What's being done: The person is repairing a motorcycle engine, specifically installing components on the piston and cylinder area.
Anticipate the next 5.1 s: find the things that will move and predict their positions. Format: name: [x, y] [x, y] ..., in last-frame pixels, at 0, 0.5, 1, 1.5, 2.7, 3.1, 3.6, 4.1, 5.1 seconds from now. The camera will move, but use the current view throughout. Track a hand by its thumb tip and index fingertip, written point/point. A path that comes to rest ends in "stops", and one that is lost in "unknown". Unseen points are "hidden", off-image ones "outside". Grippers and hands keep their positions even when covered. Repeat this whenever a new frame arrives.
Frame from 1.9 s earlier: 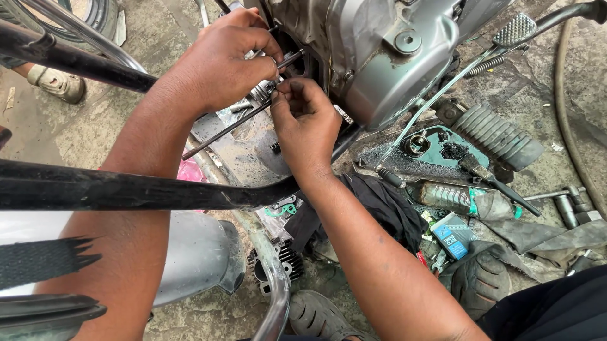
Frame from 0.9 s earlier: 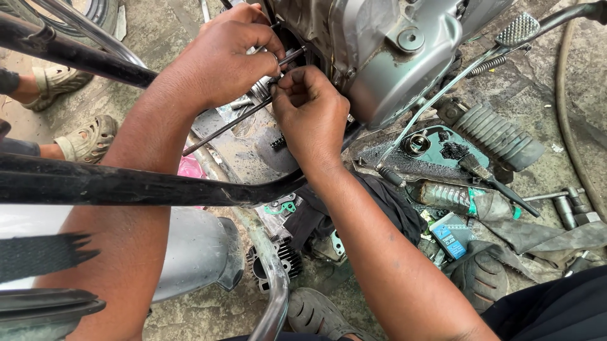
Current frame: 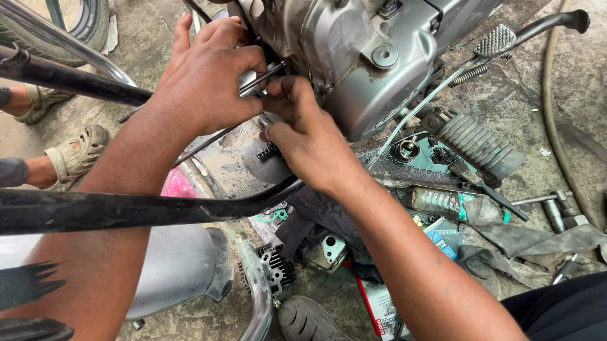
orange-handled circlip pliers: hidden hidden hidden hidden hidden [391, 312] [310, 149] [307, 148] [302, 145]
left hand: [255, 108]/[257, 73] [250, 117]/[255, 71] [256, 103]/[260, 71] [257, 104]/[261, 70] [263, 96]/[270, 74] stops
right hand: [272, 129]/[275, 90] [277, 135]/[280, 84] [278, 141]/[283, 88] [285, 153]/[282, 103] [411, 299]/[397, 292] [410, 320]/[394, 301] [324, 137]/[306, 114] [320, 137]/[300, 114] [309, 141]/[296, 112]

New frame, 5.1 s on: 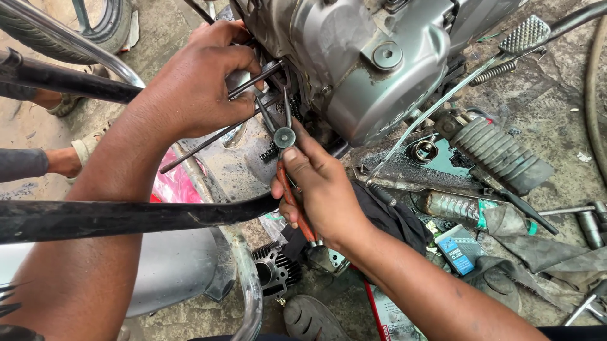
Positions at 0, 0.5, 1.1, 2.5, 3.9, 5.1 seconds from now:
orange-handled circlip pliers: [286, 153] [288, 142] [288, 140] [290, 144] [294, 138] [356, 218]
right hand: [290, 150]/[282, 117] [283, 159]/[286, 113] [282, 154]/[278, 114] [286, 153]/[283, 117] [285, 149]/[275, 113] [344, 231]/[342, 194]

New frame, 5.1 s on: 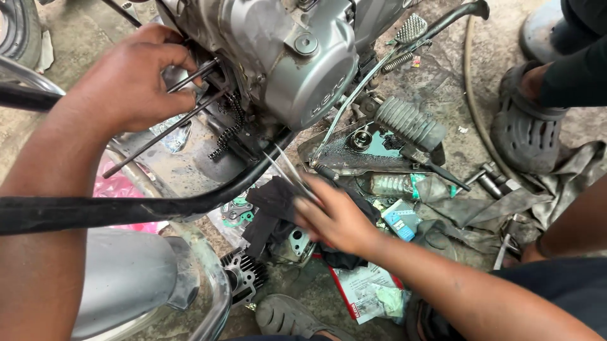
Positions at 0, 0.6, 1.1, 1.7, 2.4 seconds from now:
orange-handled circlip pliers: [305, 191] [335, 288] [335, 288] [335, 288] hidden
silver piston: [176, 79] [147, 74] [144, 79] [150, 79] [157, 81]
left hand: [186, 100]/[188, 70] [159, 98]/[162, 69] [153, 101]/[154, 78] [158, 101]/[159, 78] [169, 103]/[168, 79]
right hand: [297, 207]/[291, 175] [306, 317]/[317, 292] unknown

